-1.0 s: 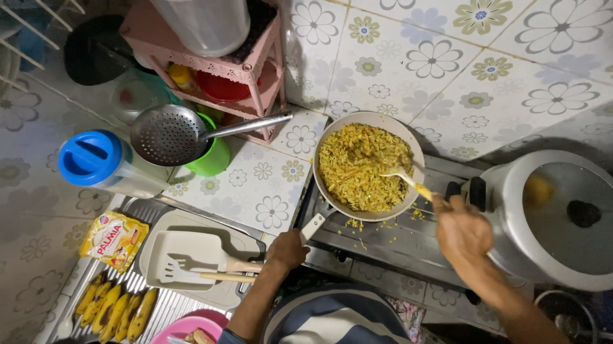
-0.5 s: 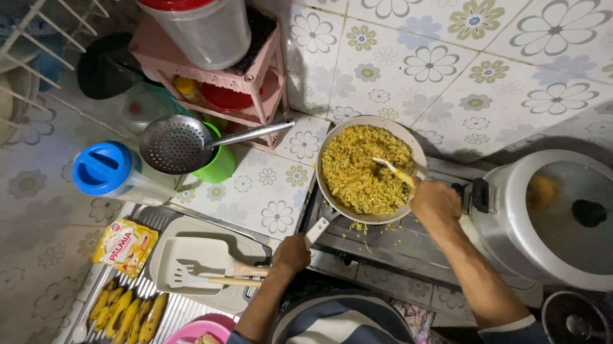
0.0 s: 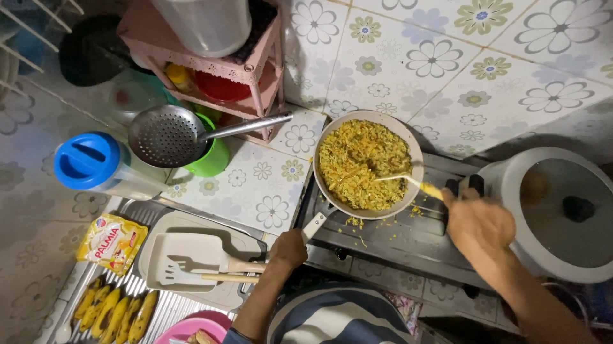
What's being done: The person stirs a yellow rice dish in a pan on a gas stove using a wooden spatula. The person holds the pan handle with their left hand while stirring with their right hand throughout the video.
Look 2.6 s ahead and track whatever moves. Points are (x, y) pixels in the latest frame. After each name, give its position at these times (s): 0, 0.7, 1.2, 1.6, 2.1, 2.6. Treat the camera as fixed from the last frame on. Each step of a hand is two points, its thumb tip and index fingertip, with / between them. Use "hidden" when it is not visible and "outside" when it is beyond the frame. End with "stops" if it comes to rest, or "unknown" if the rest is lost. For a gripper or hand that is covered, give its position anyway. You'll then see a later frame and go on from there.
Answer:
white spatula with wooden handle: (427, 189) (417, 181) (439, 156) (433, 151) (401, 146) (405, 157)
right hand: (453, 207)/(449, 193) (440, 205)/(433, 207) (473, 195)/(461, 196) (453, 178)/(454, 180) (413, 157)/(424, 163) (423, 168)/(422, 154)

